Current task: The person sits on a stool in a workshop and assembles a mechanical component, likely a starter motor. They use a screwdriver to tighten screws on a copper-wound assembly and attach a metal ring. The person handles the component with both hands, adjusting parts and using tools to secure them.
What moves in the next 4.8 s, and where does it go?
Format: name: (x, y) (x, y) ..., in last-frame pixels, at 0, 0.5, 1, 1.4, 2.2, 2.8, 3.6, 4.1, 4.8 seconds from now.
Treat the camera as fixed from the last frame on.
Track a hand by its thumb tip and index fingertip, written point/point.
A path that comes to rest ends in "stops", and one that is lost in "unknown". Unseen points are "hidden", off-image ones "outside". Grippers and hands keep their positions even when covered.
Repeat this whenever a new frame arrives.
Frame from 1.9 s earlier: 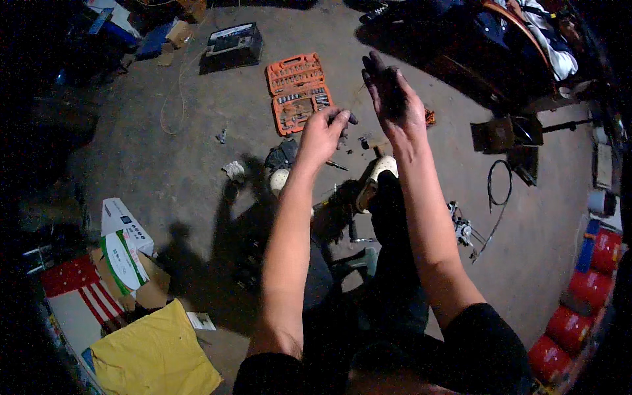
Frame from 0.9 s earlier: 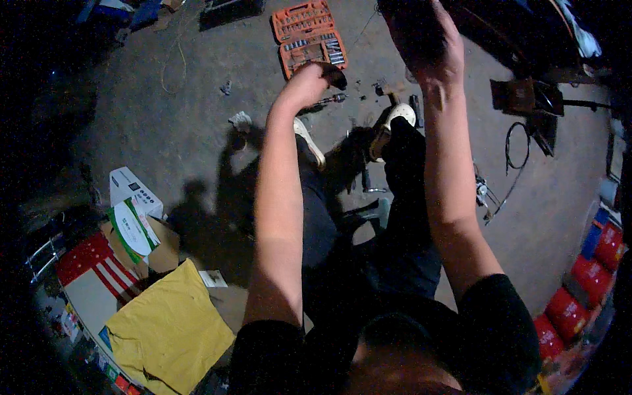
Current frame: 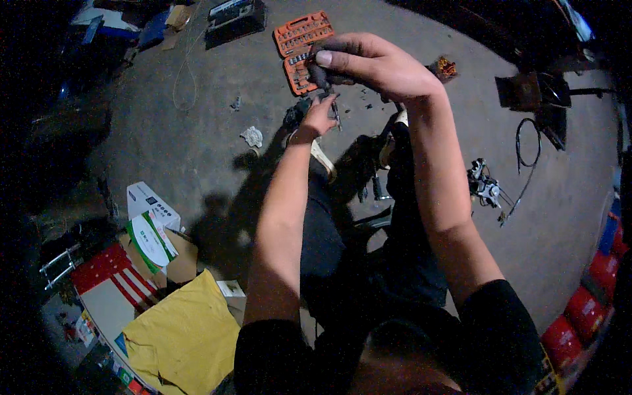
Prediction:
copper-wound motor armature with worm shaft: (335, 111) (337, 83) (347, 45) (336, 46) (345, 17) (315, 33) (296, 40) (253, 51) (280, 43)
bundle of thin copper wire: (315, 58) hidden hidden hidden hidden (346, 57) (380, 34) (405, 19) hidden
left hand: (337, 125)/(335, 96) (338, 92)/(332, 79) (349, 62)/(342, 39) (305, 53)/(308, 47) (327, 58)/(326, 46) (322, 52)/(317, 47) (329, 51)/(316, 37) (270, 53)/(270, 45) (270, 61)/(281, 53)
right hand: (321, 63)/(309, 60) outside (359, 19)/(358, 33) (367, 11)/(367, 24) (386, 13)/(372, 25) (354, 26)/(341, 39) (339, 30)/(326, 40) (414, 6)/(411, 20) (494, 15)/(495, 5)

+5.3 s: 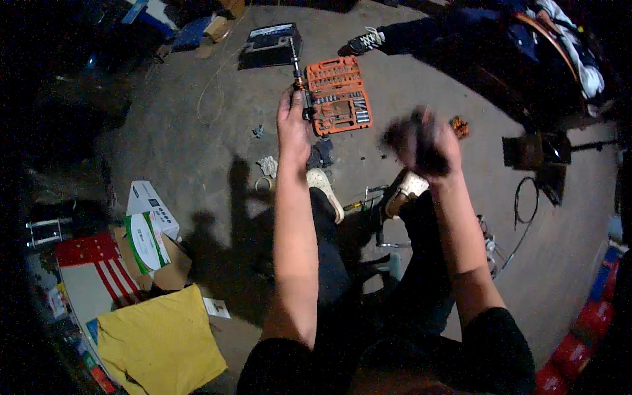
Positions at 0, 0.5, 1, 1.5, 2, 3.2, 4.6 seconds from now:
copper-wound motor armature with worm shaft: (299, 82) (349, 86) (337, 79) (318, 80) (312, 81) (340, 83) (351, 99)
bundle of thin copper wire: hidden (424, 74) (420, 79) (415, 86) (409, 94) (416, 75) hidden
left hand: (298, 92)/(303, 89) (333, 93)/(349, 92) (321, 87)/(337, 92) (304, 92)/(327, 93) (297, 89)/(327, 87) (335, 100)/(348, 100) (343, 112)/(359, 96)
right hand: (434, 117)/(411, 109) (401, 88)/(413, 74) (372, 121)/(357, 129) (327, 163)/(333, 160) (421, 80)/(415, 102) (433, 86)/(416, 76) (403, 73)/(386, 71)

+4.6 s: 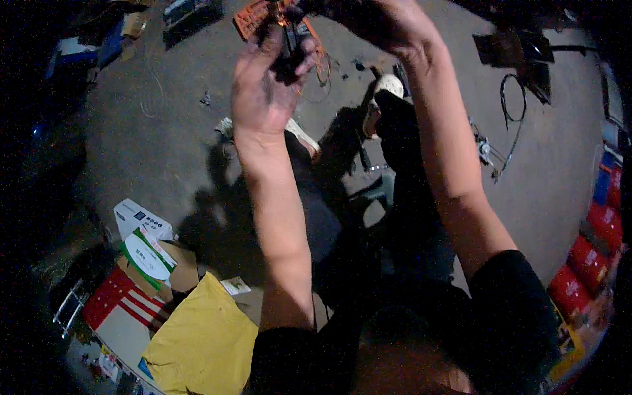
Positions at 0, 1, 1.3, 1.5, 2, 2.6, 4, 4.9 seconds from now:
copper-wound motor armature with worm shaft: (280, 18) (243, 64) (251, 69) (252, 54) (224, 33) (210, 19) (267, 14) (230, 29)
bent screwdriver with black and yellow handle: hidden (352, 115) (353, 112) (353, 110) (319, 22) (295, 47) (319, 1) (307, 19)
bundle of thin copper wire: hidden hidden (263, 47) (256, 39) (232, 13) outside outside (264, 7)
left hand: (272, 35)/(291, 12) (253, 75)/(252, 62) (267, 85)/(261, 77) (262, 72)/(259, 64) (223, 54)/(233, 39) (193, 48)/(234, 11) (249, 29)/(274, 24) (259, 39)/(249, 31)
right hand: outside (346, 117)/(353, 117) (350, 125)/(351, 111) (354, 119)/(353, 113) (336, 32)/(331, 32) (306, 68)/(303, 55) (304, 34)/(304, 9) (326, 29)/(316, 21)

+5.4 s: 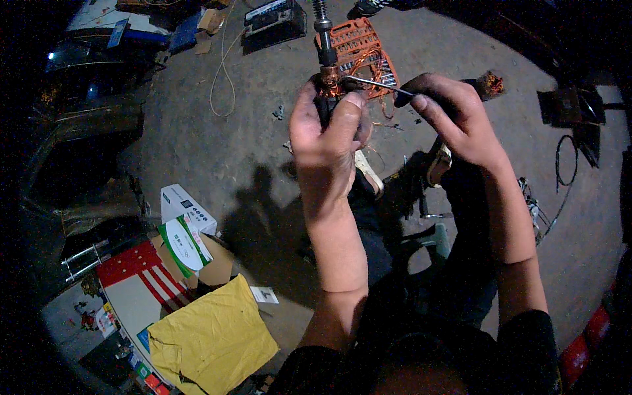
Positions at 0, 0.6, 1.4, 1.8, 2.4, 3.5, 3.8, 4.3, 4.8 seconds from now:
copper-wound motor armature with worm shaft: (329, 74) (313, 70) (311, 71) (317, 67) (329, 72) (330, 70) (346, 69) (363, 69) (353, 77)
bent screwdriver with black and yellow handle: (403, 93) (377, 112) (377, 101) (380, 103) (391, 87) (409, 155) stops
bundle of thin copper wire: (371, 71) (366, 76) (363, 76) (378, 72) (386, 63) (379, 78) (391, 65) (413, 59) (425, 38)
left hand: (357, 94)/(351, 87) (340, 91)/(335, 82) (333, 88)/(330, 83) (340, 84)/(338, 81) (354, 90)/(352, 81) (329, 76)/(350, 77) (343, 78)/(365, 79) (360, 78)/(381, 83) (332, 77)/(371, 78)
right hand: (419, 101)/(412, 97) (380, 130)/(380, 117) (385, 108)/(388, 100) (388, 112)/(392, 108) (405, 85)/(392, 124) (400, 96)/(397, 88) (406, 77)/(388, 70) (435, 57)/(409, 60) (450, 45)/(428, 40)

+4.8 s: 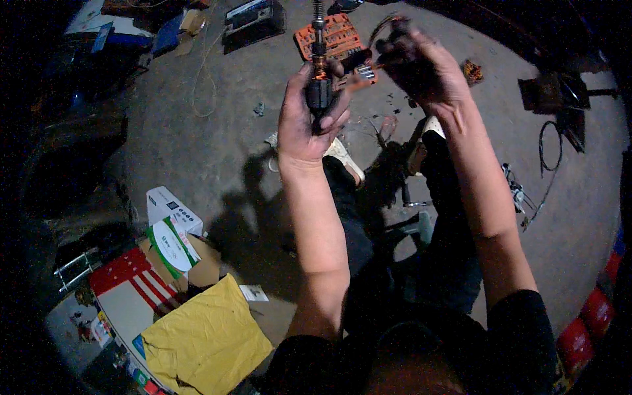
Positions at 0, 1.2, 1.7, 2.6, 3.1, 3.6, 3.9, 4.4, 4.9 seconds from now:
copper-wound motor armature with worm shaft: (319, 65) (282, 64) (334, 56) (299, 68) (321, 63) (325, 63) (321, 61) (325, 63) (340, 65)
bundle of thin copper wire: (389, 25) (369, 43) (385, 45) (352, 61) (368, 65) (372, 62) (379, 41) (377, 32) (377, 38)
left hand: (299, 67)/(336, 65) (328, 64)/(306, 64) (366, 66)/(346, 59) (346, 80)/(317, 65) (354, 80)/(333, 55) (368, 79)/(342, 53) (358, 70)/(342, 62) (359, 69)/(336, 63) (355, 77)/(338, 68)
right hand: (413, 29)/(393, 26) (392, 33)/(378, 33) (395, 31)/(383, 28) (366, 40)/(344, 43) (386, 32)/(360, 34) (397, 29)/(370, 29) (410, 28)/(396, 22) (387, 32)/(375, 26) (361, 57)/(360, 60)

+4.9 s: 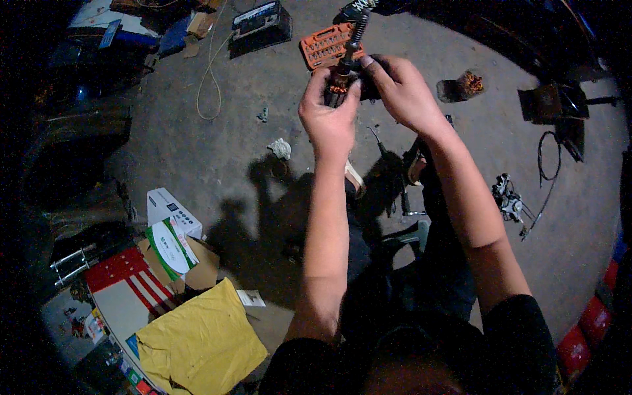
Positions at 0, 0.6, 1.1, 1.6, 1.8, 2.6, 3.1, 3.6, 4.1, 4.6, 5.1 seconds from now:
copper-wound motor armature with worm shaft: (344, 72) (275, 79) (239, 88) (234, 96) (246, 92) (299, 66) (308, 70) (315, 67) (288, 85) (325, 120) (372, 136)
bundle of thin copper wire: (379, 47) (379, 52) (368, 102) (362, 62) (370, 48) (342, 77) (343, 78) (350, 98) (440, 18) (560, 41) hidden
left hand: (358, 84)/(342, 75) (271, 81)/(293, 76) (235, 92)/(253, 88) (232, 98)/(249, 94) (253, 89)/(263, 90) (326, 77)/(315, 75) (332, 87)/(320, 82) (328, 84)/(323, 74) (291, 84)/(296, 87) (326, 111)/(328, 117) (366, 140)/(369, 145)
right hand: (364, 65)/(363, 68) (376, 60)/(370, 54) (364, 91)/(363, 94) (367, 66)/(352, 68) (374, 58)/(363, 59) (345, 86)/(342, 82) (349, 84)/(344, 82) (348, 75)/(337, 85) (460, 25)/(450, 17) (554, 55)/(551, 44) (478, 17)/(459, 14)

